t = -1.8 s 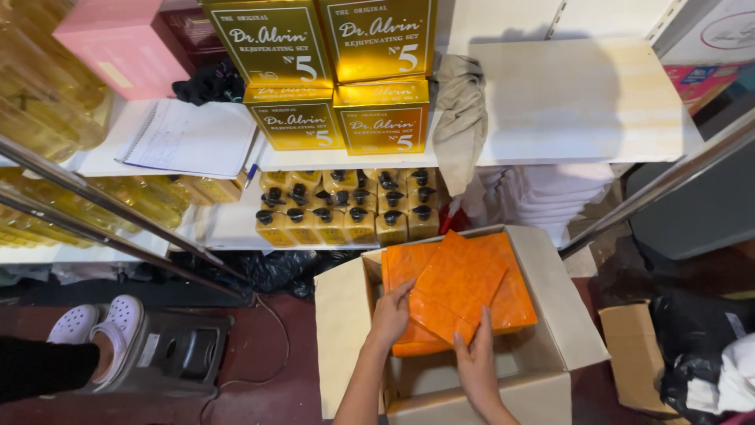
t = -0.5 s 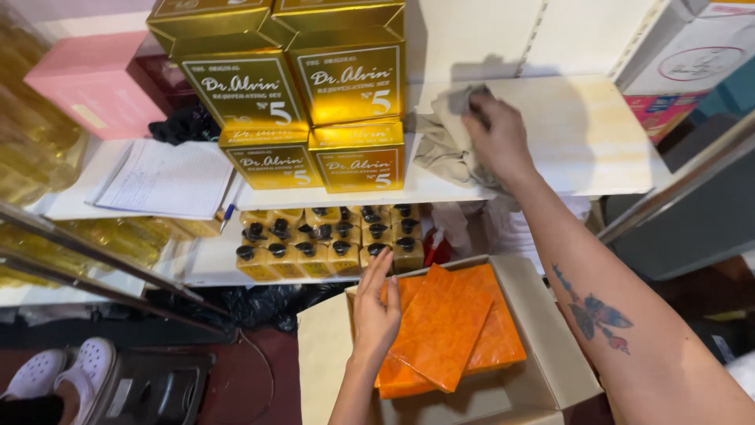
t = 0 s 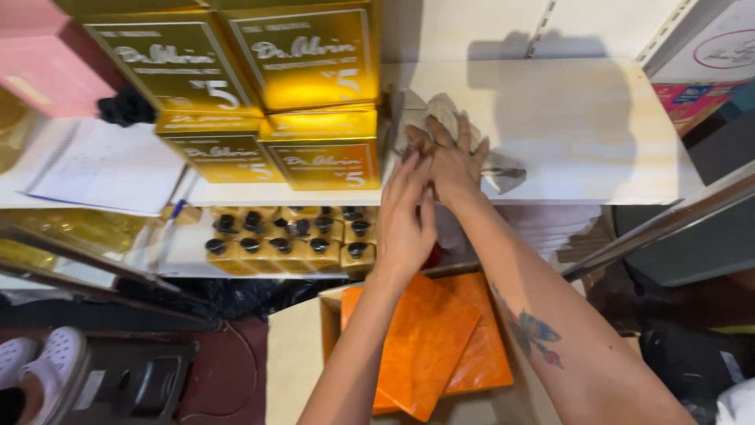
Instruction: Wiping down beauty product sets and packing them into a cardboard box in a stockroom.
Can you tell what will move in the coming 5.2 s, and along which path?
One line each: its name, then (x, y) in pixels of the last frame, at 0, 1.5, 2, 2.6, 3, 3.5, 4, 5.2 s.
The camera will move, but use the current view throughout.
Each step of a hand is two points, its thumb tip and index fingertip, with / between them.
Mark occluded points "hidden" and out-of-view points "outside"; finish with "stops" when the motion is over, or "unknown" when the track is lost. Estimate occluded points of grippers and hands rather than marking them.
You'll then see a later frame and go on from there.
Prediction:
grey-beige wiping cloth: (446, 128) (501, 156) (633, 128) (488, 125) (560, 115) (582, 100) (501, 120) (479, 105)
left hand: (425, 195)/(428, 160) (447, 122)/(434, 101) (465, 120)/(437, 99) (463, 103)/(422, 92) (462, 102)/(415, 89) (466, 94)/(417, 84) (449, 82)/(419, 73) (448, 84)/(412, 75)
right hand: (416, 160)/(416, 132) (451, 169)/(453, 142) (634, 133)/(635, 112) (453, 148)/(444, 115) (544, 131)/(552, 100) (591, 114)/(595, 90) (454, 132)/(455, 101) (443, 108)/(440, 87)

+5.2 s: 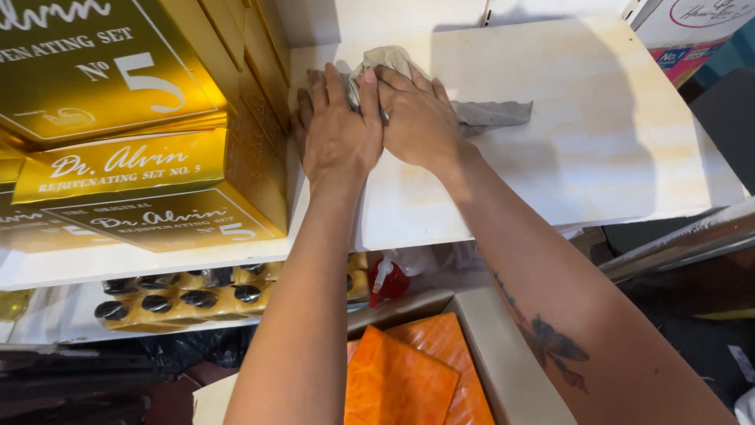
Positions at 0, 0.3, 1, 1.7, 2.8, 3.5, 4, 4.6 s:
grey-beige wiping cloth: (425, 94) (494, 68) (479, 119) (624, 71) (417, 55) (652, 75) (596, 198) outside
left hand: (370, 75)/(325, 64) (360, 69)/(323, 59) (363, 54)/(335, 51) (360, 69)/(352, 65) (369, 83)/(335, 75) (374, 90)/(357, 81) (408, 224)/(391, 178) outside/(377, 424)
right hand: (372, 107)/(367, 77) (455, 79)/(461, 47) (424, 134)/(422, 94) (614, 87)/(626, 78) (388, 71)/(392, 41) (638, 104)/(659, 83) (576, 232)/(599, 198) outside/(479, 406)

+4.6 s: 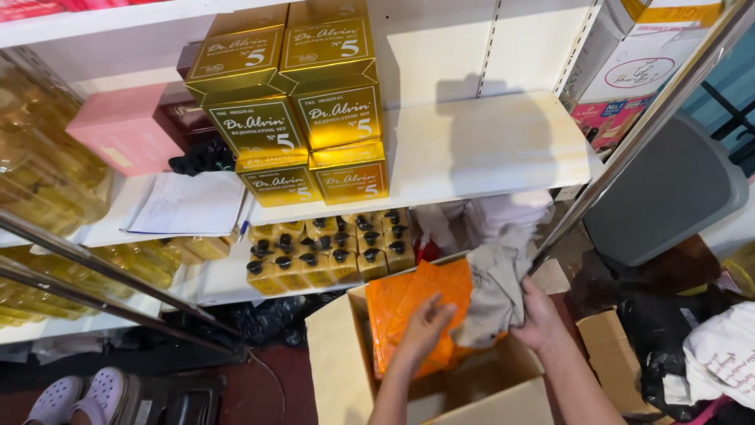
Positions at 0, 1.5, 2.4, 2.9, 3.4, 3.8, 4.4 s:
grey-beige wiping cloth: (495, 289) (500, 301) (435, 298) (459, 283) (461, 288) (445, 274) (497, 292)
orange plastic-wrapped soap pack: (427, 309) (445, 313) (440, 319) (441, 308) (440, 307) (445, 305) (451, 303)
left hand: (450, 308)/(437, 294) (405, 313)/(399, 306) (409, 315)/(410, 313) (410, 308)/(406, 300) (409, 307)/(404, 299) (410, 308)/(405, 299) (415, 309)/(407, 304)
right hand: (517, 271)/(493, 267) (502, 302)/(503, 290) (463, 323)/(449, 298) (480, 297)/(463, 280) (459, 314)/(444, 290) (444, 297)/(429, 274) (498, 290)/(496, 272)

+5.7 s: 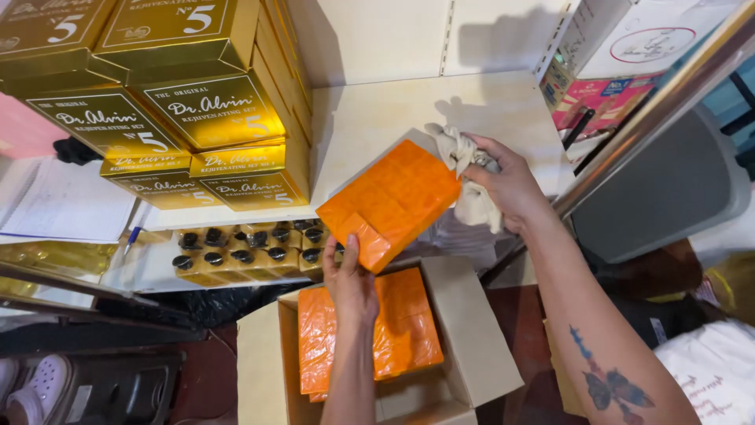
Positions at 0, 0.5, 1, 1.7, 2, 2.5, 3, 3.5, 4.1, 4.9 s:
grey-beige wiping cloth: (470, 177) (433, 183) (406, 155) (393, 130) (391, 130) (401, 136) (340, 315) (331, 281) (362, 359) (365, 342)
orange plastic-wrapped soap pack: (388, 204) (375, 163) (352, 126) (341, 108) (337, 110) (339, 106) (337, 132) stops
left hand: (352, 238)/(340, 227) (383, 214)/(330, 218) (349, 174)/(328, 150) (330, 171)/(319, 138) (332, 176)/(319, 142) (343, 168)/(322, 142) (307, 329)/(294, 314) (300, 348)/(298, 329) (322, 362)/(306, 356) (331, 357)/(321, 351)
right hand: (462, 174)/(458, 142) (410, 223)/(421, 166) (386, 167)/(395, 127) (376, 147)/(384, 113) (374, 147)/(383, 114) (385, 160)/(388, 126) (342, 345)/(330, 310) (322, 300)/(318, 278) (362, 393)/(351, 362) (346, 387)/(356, 343)

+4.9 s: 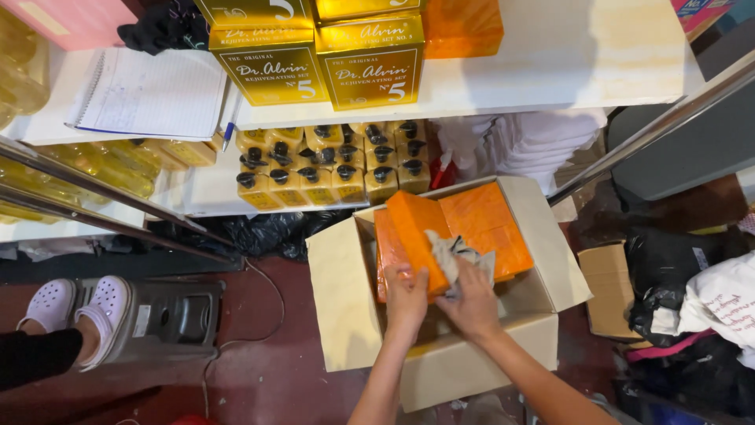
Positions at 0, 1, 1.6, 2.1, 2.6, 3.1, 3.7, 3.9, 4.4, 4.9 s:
grey-beige wiping cloth: (460, 257) (541, 190) (509, 216) (454, 230) (540, 217) (512, 200) (538, 252) (545, 265) (576, 244) (524, 130)
orange plastic-wrapped soap pack: (421, 242) (482, 238) (478, 237) (492, 240) (482, 236) (479, 238) (476, 252) (479, 256) (523, 167) (487, 55)
left hand: (424, 271)/(409, 268) (431, 235)/(417, 229) (435, 245)/(428, 235) (422, 241)/(431, 242) (441, 260)/(442, 260) (446, 275)/(450, 294) (504, 282)/(487, 283) (491, 295)/(474, 290) (510, 233)/(493, 217) (453, 90)/(449, 91)
right hand: (439, 300)/(452, 258) (524, 203)/(537, 198) (507, 237)/(504, 217) (435, 257)/(426, 228) (537, 234)/(542, 215) (518, 218)/(518, 197) (520, 251)/(524, 227) (524, 265)/(519, 251) (568, 219)/(557, 195) (521, 96)/(520, 87)

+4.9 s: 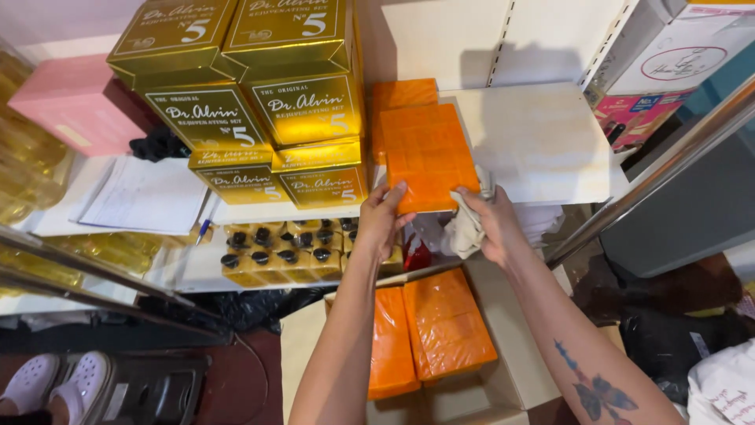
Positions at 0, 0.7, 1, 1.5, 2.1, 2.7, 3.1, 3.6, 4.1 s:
grey-beige wiping cloth: (470, 218) (455, 169) (456, 165) (461, 136) (453, 122) (459, 123) (467, 185) (434, 323) (432, 344)
orange plastic-wrapped soap pack: (428, 157) (408, 101) (407, 97) (409, 96) (408, 95) (412, 96) (408, 102) stops
left hand: (403, 185)/(404, 182) (406, 193)/(397, 152) (406, 181)/(395, 144) (414, 164)/(385, 139) (407, 160)/(380, 124) (404, 161)/(389, 123) (400, 227)/(391, 202) (372, 365)/(348, 354) (406, 356)/(387, 334)
right hand: (462, 190)/(465, 180) (438, 142)/(453, 133) (439, 136)/(455, 133) (447, 141)/(450, 100) (444, 139)/(445, 110) (451, 141)/(449, 116) (456, 184)/(478, 166) (429, 357)/(429, 305) (436, 373)/(432, 337)

